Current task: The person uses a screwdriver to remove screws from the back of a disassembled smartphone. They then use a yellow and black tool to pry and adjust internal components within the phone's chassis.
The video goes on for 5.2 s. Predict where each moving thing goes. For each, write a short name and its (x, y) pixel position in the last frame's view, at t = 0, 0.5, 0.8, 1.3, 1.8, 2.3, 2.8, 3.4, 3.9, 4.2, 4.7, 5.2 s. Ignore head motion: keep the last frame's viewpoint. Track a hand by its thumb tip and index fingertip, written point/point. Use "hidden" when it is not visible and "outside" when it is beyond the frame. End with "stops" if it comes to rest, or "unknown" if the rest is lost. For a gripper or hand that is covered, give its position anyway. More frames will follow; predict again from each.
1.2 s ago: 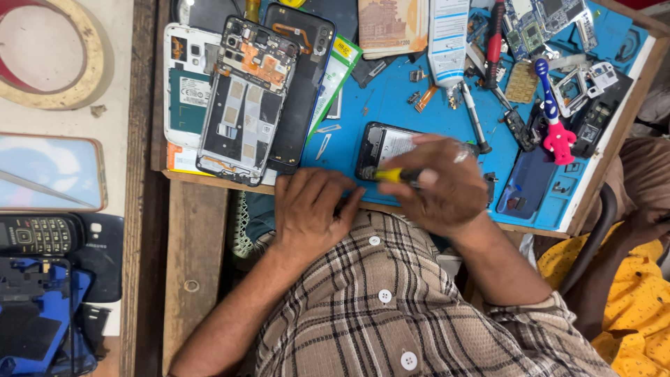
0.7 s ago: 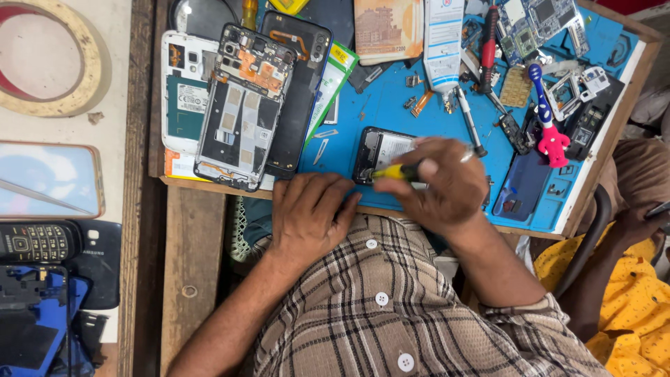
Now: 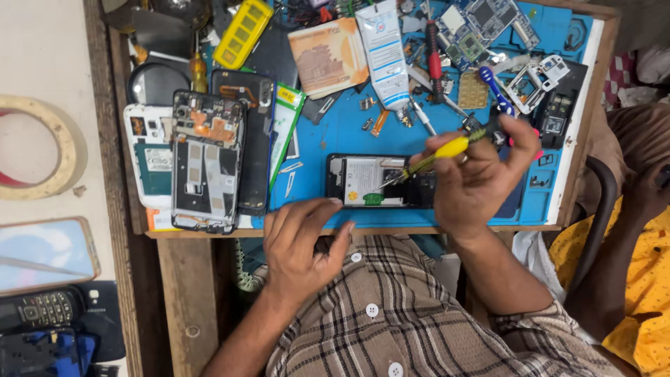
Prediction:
yellow and black screwdriver: (448, 151) (497, 133) (490, 130) (475, 136) (482, 135) (510, 131) (495, 119) (490, 120) (492, 127) (488, 134) (479, 107) (436, 164)
left hand: (349, 222)/(335, 204) (379, 144)/(375, 127) (382, 122)/(379, 107) (382, 118)/(379, 106) (370, 107)/(374, 97) (388, 141)/(392, 140) (387, 143)/(397, 141) (400, 156)/(399, 144) (397, 150)/(400, 139) (395, 149)/(404, 141) (400, 166)/(393, 124) (322, 208)/(322, 188)
right hand: (434, 142)/(504, 106) (487, 126)/(554, 93) (481, 137)/(537, 107) (467, 145)/(518, 119) (470, 145)/(527, 116) (495, 140)/(575, 116) (483, 126)/(554, 105) (481, 128)/(547, 108) (481, 136)/(550, 114) (473, 143)/(552, 121) (481, 112)/(520, 89) (426, 169)/(489, 154)

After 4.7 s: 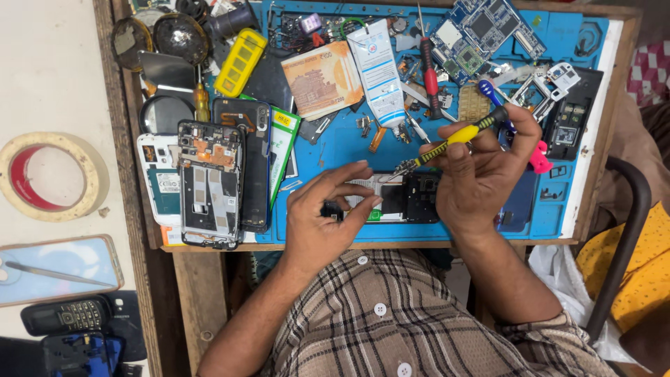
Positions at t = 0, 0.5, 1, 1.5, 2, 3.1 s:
yellow and black screwdriver: (459, 137) (406, 201) (358, 219) (351, 221) (330, 233) (313, 235)
left hand: (375, 200)/(364, 162) (303, 239)/(299, 222) (326, 240)/(317, 226) (323, 240)/(316, 224) stops
right hand: (458, 145)/(503, 117) (399, 204)/(451, 197) (358, 224)/(389, 226) (351, 226)/(379, 225) (331, 240)/(348, 242) (318, 241)/(303, 233)

